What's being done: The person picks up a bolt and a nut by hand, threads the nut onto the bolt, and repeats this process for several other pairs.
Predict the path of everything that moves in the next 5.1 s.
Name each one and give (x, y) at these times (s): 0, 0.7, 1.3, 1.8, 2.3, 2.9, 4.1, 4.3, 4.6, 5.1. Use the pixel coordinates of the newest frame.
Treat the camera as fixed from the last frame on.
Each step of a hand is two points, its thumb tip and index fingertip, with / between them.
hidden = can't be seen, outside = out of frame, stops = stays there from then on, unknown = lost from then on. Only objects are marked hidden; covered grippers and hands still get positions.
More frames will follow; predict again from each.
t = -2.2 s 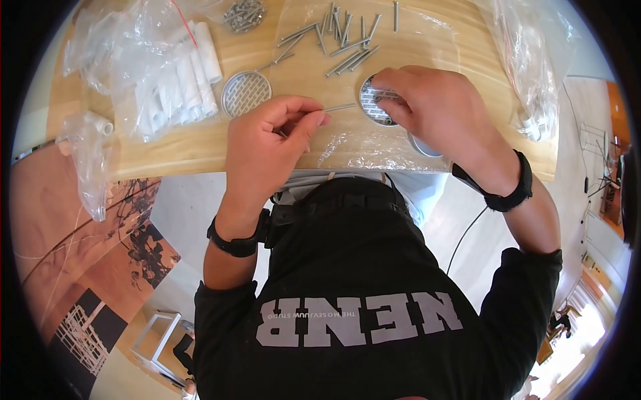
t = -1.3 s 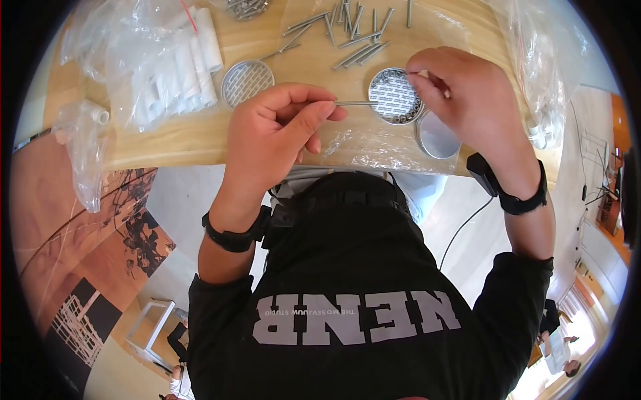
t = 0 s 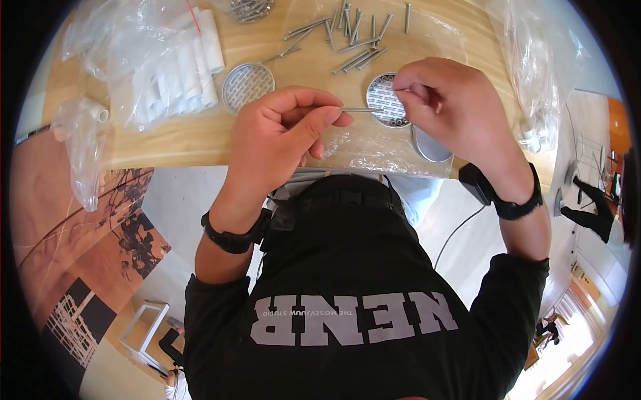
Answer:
long silver bolt: (360, 110) (400, 123) (403, 119) (413, 123) (414, 126) (414, 132) (412, 140) (411, 134) (412, 134) (415, 142)
small silver nut: (395, 91) (422, 126) (435, 119) (435, 122) (435, 125) (440, 133) (433, 141) (435, 135) (433, 135) (438, 142)
left hand: (331, 109)/(336, 104) (369, 120)/(371, 115) (376, 122)/(377, 115) (385, 129)/(387, 120) (384, 133)/(389, 123) (385, 133)/(387, 129) (386, 139)/(390, 134) (388, 138)/(390, 132) (387, 141)/(389, 136) (383, 149)/(388, 142)
right hand: (407, 96)/(405, 87) (422, 129)/(416, 118) (437, 125)/(433, 111) (434, 129)/(435, 120) (432, 135)/(442, 126) (435, 143)/(450, 136) (434, 144)/(433, 132) (434, 142)/(434, 127) (435, 143)/(435, 128) (436, 131)/(424, 136)

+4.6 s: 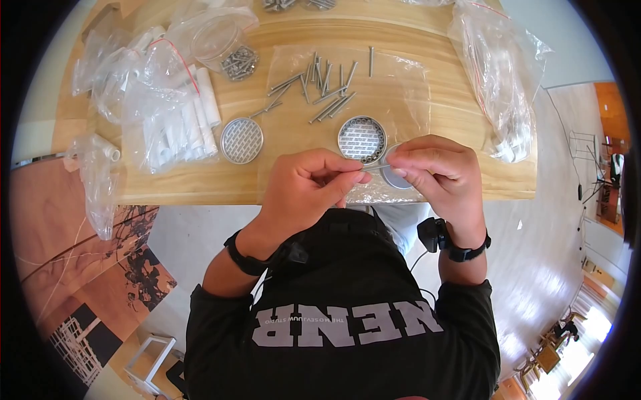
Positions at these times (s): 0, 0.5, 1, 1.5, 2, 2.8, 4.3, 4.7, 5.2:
long silver bolt: (376, 167) (379, 173) (384, 174) (386, 184) (386, 181) (385, 182) (301, 141) (302, 153) hidden
small silver nut: (391, 166) (399, 171) (402, 172) (400, 185) (398, 182) (390, 182) (300, 141) hidden hidden
left hand: (354, 176)/(357, 171) (352, 183)/(356, 176) (357, 183)/(361, 177) (360, 188)/(363, 185) (359, 186)/(362, 184) (357, 187)/(363, 179) (285, 164)/(288, 160) (291, 164)/(292, 154) (265, 195)/(261, 191)
right hand: (394, 172)/(391, 159) (394, 162)/(388, 167) (470, 182)/(402, 162) (481, 171)/(408, 164) (486, 179)/(408, 169) (448, 183)/(392, 185) (313, 145)/(309, 135) (309, 147)/(312, 138) outside

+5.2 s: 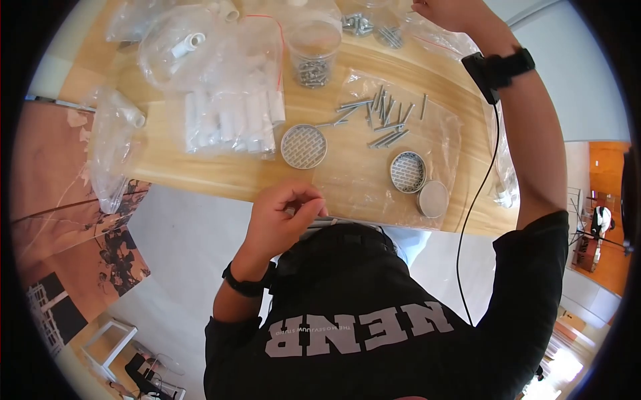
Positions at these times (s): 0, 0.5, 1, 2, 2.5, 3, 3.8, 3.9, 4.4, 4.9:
long silver bolt: hidden hidden hidden (403, 103) (445, 172) (413, 213) (375, 194) (375, 193) (371, 190) (371, 189)
left hand: (316, 201)/(315, 197) (315, 206)/(314, 205) (341, 211)/(339, 210) (378, 266)/(393, 268) (411, 317)/(421, 304) (395, 224)/(406, 203) (365, 198)/(374, 196) (364, 199)/(373, 194) stops
right hand: (420, 6)/(428, 8) (416, 87)/(410, 77) (402, 114)/(385, 107) (412, 104)/(408, 97) (443, 176)/(440, 168) (410, 220)/(412, 212) (416, 181)/(412, 169) (413, 179)/(406, 166) (419, 177)/(413, 166) (414, 179)/(413, 174)

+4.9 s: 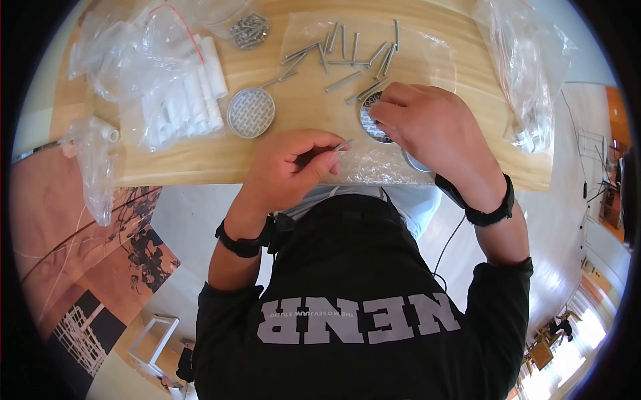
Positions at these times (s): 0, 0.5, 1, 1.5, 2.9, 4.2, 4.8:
long silver bolt: (340, 146) (346, 145) (383, 154) (409, 152) (361, 128) (361, 130) (348, 119)
small silver nut: hidden (383, 120) (413, 145) (429, 149) hidden hidden hidden
left hand: (331, 157)/(341, 148) (335, 156)/(345, 147) (365, 159)/(372, 151) (389, 160)/(400, 152) (344, 139)/(348, 129) (348, 140)/(350, 128) (338, 131)/(343, 120)
right hand: (397, 125)/(394, 119) (399, 122)/(401, 116) (415, 150)/(420, 139) (427, 152)/(433, 143) (417, 121)/(415, 114) (416, 110)/(418, 105) (427, 133)/(428, 124)

